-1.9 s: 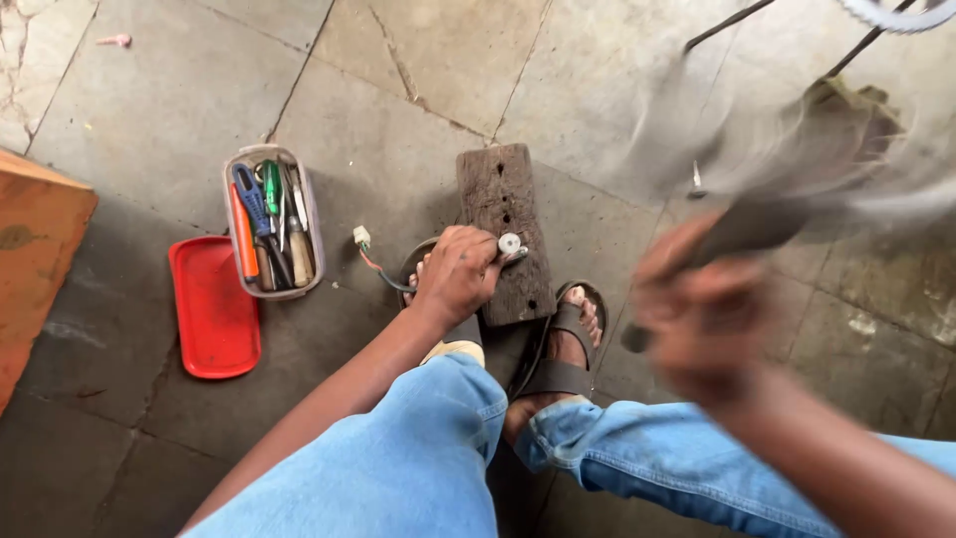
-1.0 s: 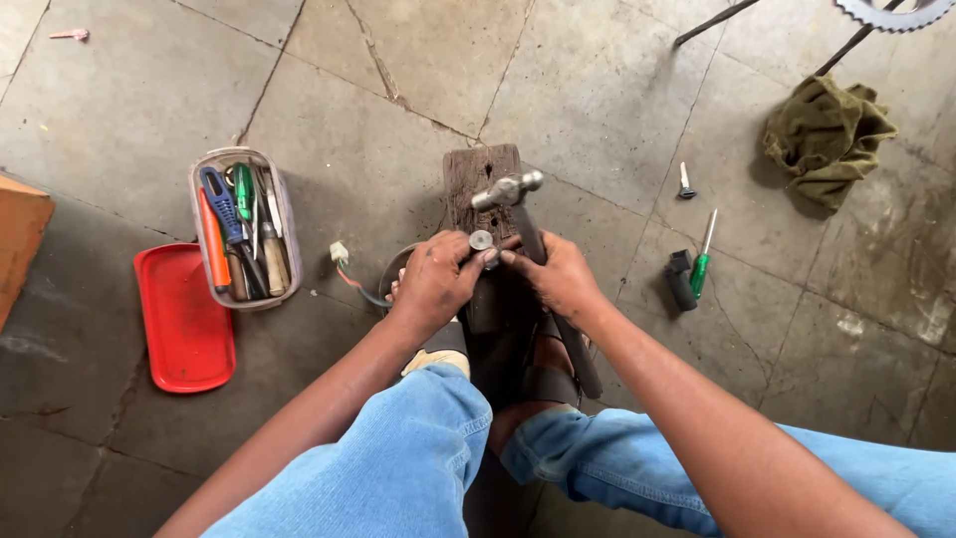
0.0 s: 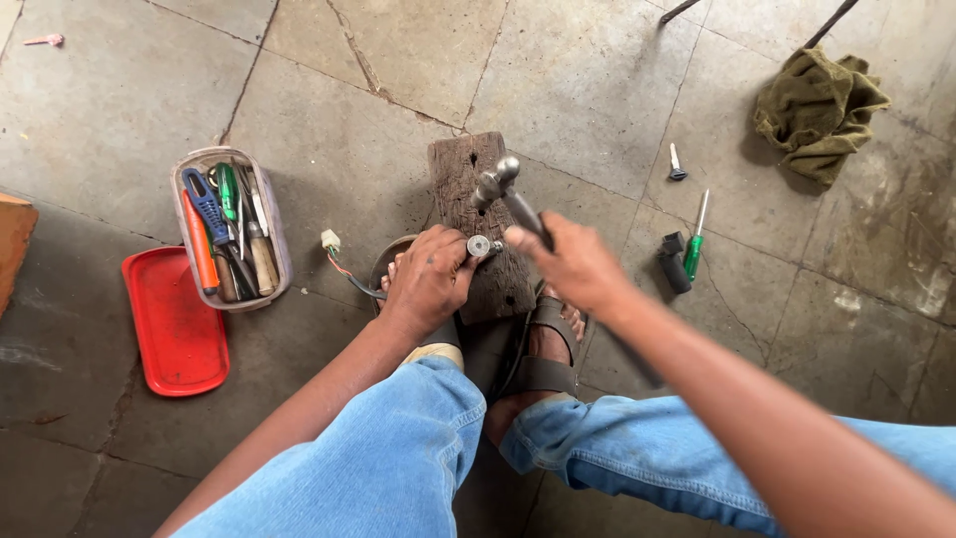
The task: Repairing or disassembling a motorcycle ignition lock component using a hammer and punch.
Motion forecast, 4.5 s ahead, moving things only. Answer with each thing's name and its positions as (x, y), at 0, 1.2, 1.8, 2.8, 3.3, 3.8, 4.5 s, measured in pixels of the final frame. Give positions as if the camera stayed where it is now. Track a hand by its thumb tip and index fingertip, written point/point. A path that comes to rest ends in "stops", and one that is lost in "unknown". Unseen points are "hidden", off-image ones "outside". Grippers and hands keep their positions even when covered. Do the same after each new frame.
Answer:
ball-peen hammer: (535, 227) (563, 241) (563, 240) (565, 231) (555, 218) (533, 220) (518, 231)
round-headed metal punch: (476, 248) (468, 232) (472, 234) (469, 226) (466, 212) (448, 207) (463, 216)
ignition lock with wire and connector: (490, 251) (479, 257) (480, 254) (477, 257) (473, 261) (473, 261) (465, 256)
left hand: (473, 259)/(470, 252) (475, 249)/(461, 251) (477, 251)/(467, 250) (472, 248)/(454, 248) (473, 228)/(458, 236) (453, 224)/(441, 225) (476, 234)/(471, 226)
right hand: (510, 236)/(531, 244) (548, 236)/(575, 276) (547, 234)/(574, 273) (552, 222)/(592, 256) (519, 225)/(538, 215) (501, 234)/(510, 208) (486, 243)/(487, 243)

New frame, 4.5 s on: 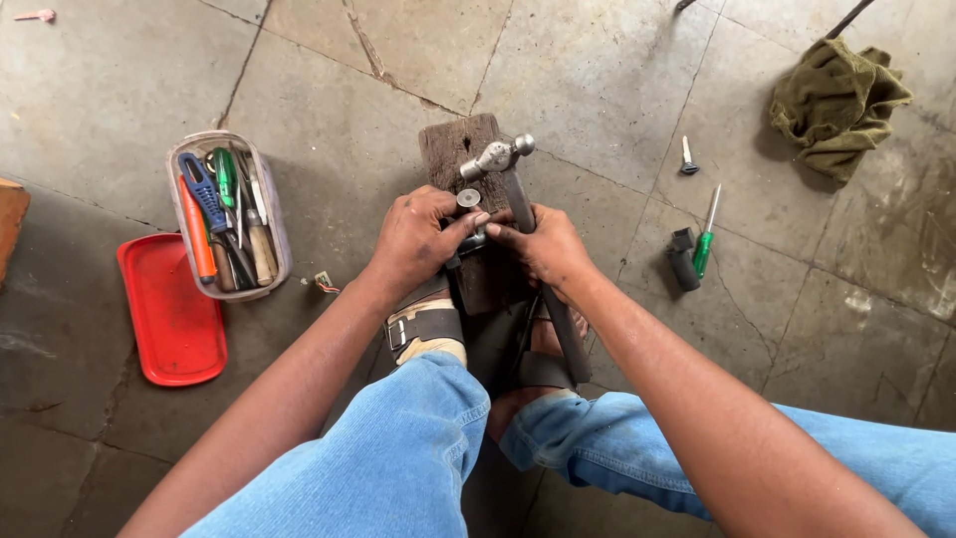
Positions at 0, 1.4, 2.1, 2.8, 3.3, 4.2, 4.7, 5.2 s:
ball-peen hammer: (524, 217) (552, 250) (561, 261) (577, 238) (566, 243) (560, 236) (580, 199) (573, 231)
round-headed metal punch: (468, 200) (481, 233) (443, 239) (466, 210) (467, 207) (468, 209) (488, 229) (470, 223)
ignition lock with wire and connector: (469, 242) (478, 243) (455, 260) (477, 238) stops
left hand: (481, 220)/(476, 211) (466, 245)/(474, 239) (445, 250)/(450, 234) (481, 220)/(471, 222) (481, 218)/(468, 222) (471, 222)/(466, 224) (475, 239)/(482, 227) (461, 233)/(488, 204)
right hand: (491, 229)/(492, 229) (545, 265)/(576, 269) (554, 255)/(587, 273) (564, 233)/(593, 276) (550, 237)/(573, 283) (547, 241)/(568, 283) (566, 240)/(582, 224) (560, 223)/(594, 251)

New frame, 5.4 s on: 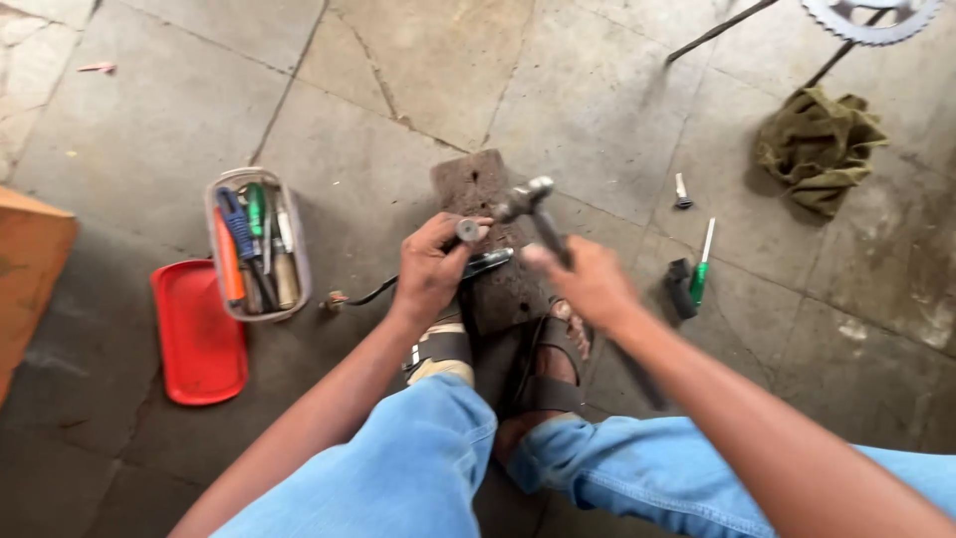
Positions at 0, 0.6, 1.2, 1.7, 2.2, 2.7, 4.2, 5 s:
ball-peen hammer: (557, 247) (527, 239) (530, 242) (528, 243) (529, 242) (571, 246) (521, 254) (543, 231)
round-headed metal punch: (466, 232) (411, 204) (476, 230) (482, 234) (490, 240) (496, 264) hidden (421, 251)
ignition lock with wire and connector: (478, 265) (454, 268) (480, 263) (485, 260) (490, 258) (490, 273) (448, 278) (445, 282)
left hand: (478, 234)/(484, 223) (418, 213)/(421, 218) (486, 240)/(478, 238) (489, 248)/(486, 246) (491, 252)/(490, 246) (481, 279)/(486, 270) (461, 308)/(424, 267) (445, 284)/(405, 274)
right hand: (533, 248)/(560, 269) (498, 258)/(502, 250) (503, 257)/(509, 249) (501, 258)/(506, 249) (499, 259)/(505, 252) (557, 245)/(586, 269) (495, 270)/(500, 265) (508, 253)/(519, 238)

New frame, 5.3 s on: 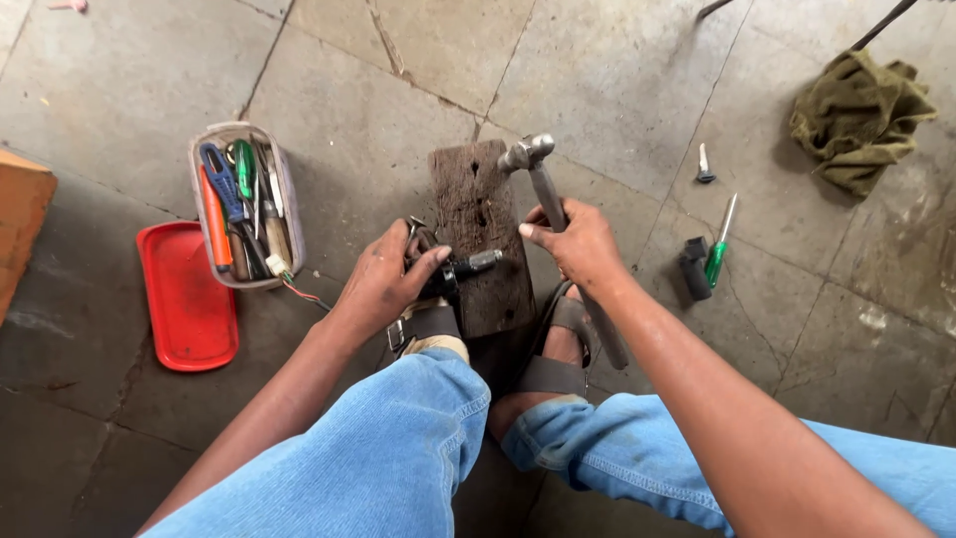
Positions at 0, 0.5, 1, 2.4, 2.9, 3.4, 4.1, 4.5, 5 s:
ball-peen hammer: (556, 217) (516, 234) (514, 227) (512, 215) (512, 215) (513, 215) (560, 221) (556, 277) (558, 247)
round-headed metal punch: (414, 227) (422, 208) (461, 227) (465, 226) (465, 224) (469, 223) (482, 237) (468, 226) (445, 228)
ignition lock with wire and connector: (450, 267) (450, 267) (467, 261) (468, 254) (468, 253) (470, 253) (485, 249) (474, 244) (460, 238)
left hand: (444, 253)/(409, 250) (428, 220)/(412, 220) (477, 242)/(472, 236) (476, 242)/(471, 240) (473, 238)/(470, 239) (474, 239)/(470, 238) (468, 251)/(471, 241) (459, 261)/(467, 255) (458, 227)/(471, 211)
right hand: (523, 230)/(534, 225) (494, 260)/(500, 243) (494, 256)/(496, 242) (489, 244)/(491, 237) (487, 244)/(490, 239) (487, 244)/(490, 239) (551, 229)/(585, 255) (544, 300)/(576, 289) (543, 256)/(571, 273)

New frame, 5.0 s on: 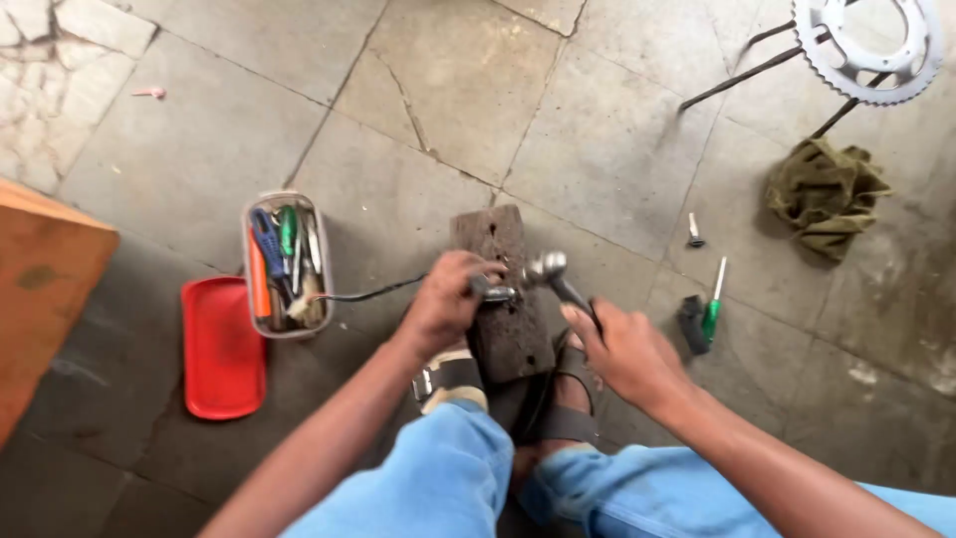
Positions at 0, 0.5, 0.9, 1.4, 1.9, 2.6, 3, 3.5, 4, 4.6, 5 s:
ball-peen hammer: (580, 305) (541, 270) (541, 271) (542, 270) (541, 273) (563, 321) (581, 340) (535, 277) (543, 278) (545, 287) (538, 284)
round-headed metal punch: (476, 285) (467, 269) (492, 254) (499, 263) (496, 268) (498, 298) (491, 283) (465, 281) (449, 261) (487, 258) (479, 266)
left hand: (488, 284)/(501, 270) (489, 265)/(497, 260) (510, 268)/(498, 268) (505, 275)/(488, 278) (506, 281)/(490, 279) (484, 306)/(501, 294) (470, 309)/(507, 294) (487, 279)/(500, 270) (468, 265)/(455, 279) (501, 273)/(497, 264) (497, 270)/(487, 279)
right hand: (567, 312)/(592, 329) (515, 286)/(523, 280) (514, 283)/(521, 278) (514, 282)/(521, 280) (509, 284)/(521, 283) (563, 339)/(591, 333) (569, 331)/(591, 315) (514, 289)/(525, 276) (520, 299)/(525, 290) stops

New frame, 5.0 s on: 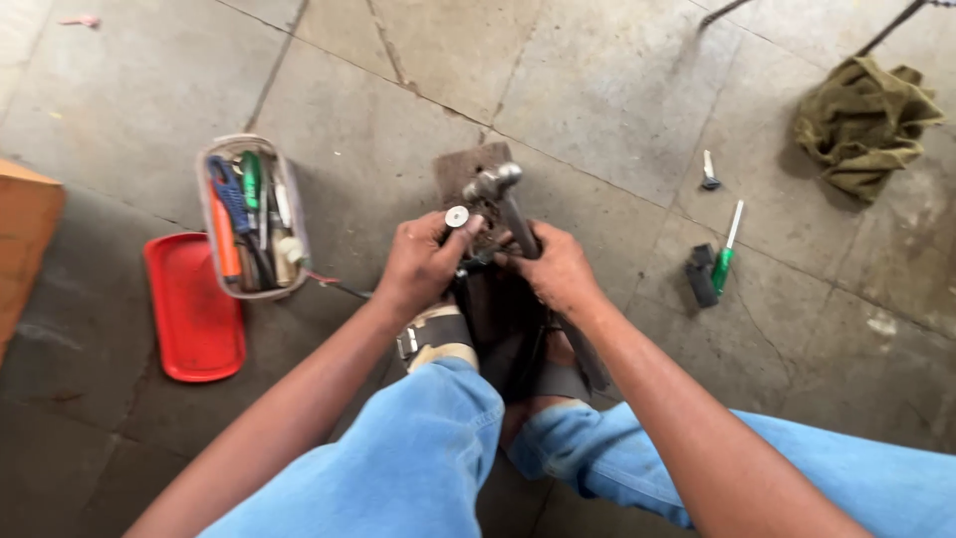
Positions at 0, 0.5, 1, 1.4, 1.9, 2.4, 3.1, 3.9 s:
ball-peen hammer: (523, 236) (527, 239) (528, 239) (529, 240) (578, 270) (607, 245) (530, 223) (531, 227)
round-headed metal punch: (456, 218) (473, 223) (476, 225) (485, 233) (487, 249) (502, 235) (465, 209) (482, 224)
ignition lock with wire and connector: (472, 260) (487, 254) (487, 255) (493, 254) (487, 262) (484, 256) stops
left hand: (475, 222)/(466, 233) (490, 238)/(485, 236) (490, 240)/(488, 237) (494, 247)/(494, 243) (488, 265)/(483, 262) (475, 256)/(472, 250) (480, 222)/(475, 218) (485, 241)/(478, 237)
right hand: (503, 259)/(511, 241) (499, 256)/(505, 240) (500, 257)/(503, 238) (505, 257)/(509, 240) (555, 263)/(597, 298) (580, 236)/(612, 259) (500, 238)/(508, 236) (498, 237)/(507, 237)

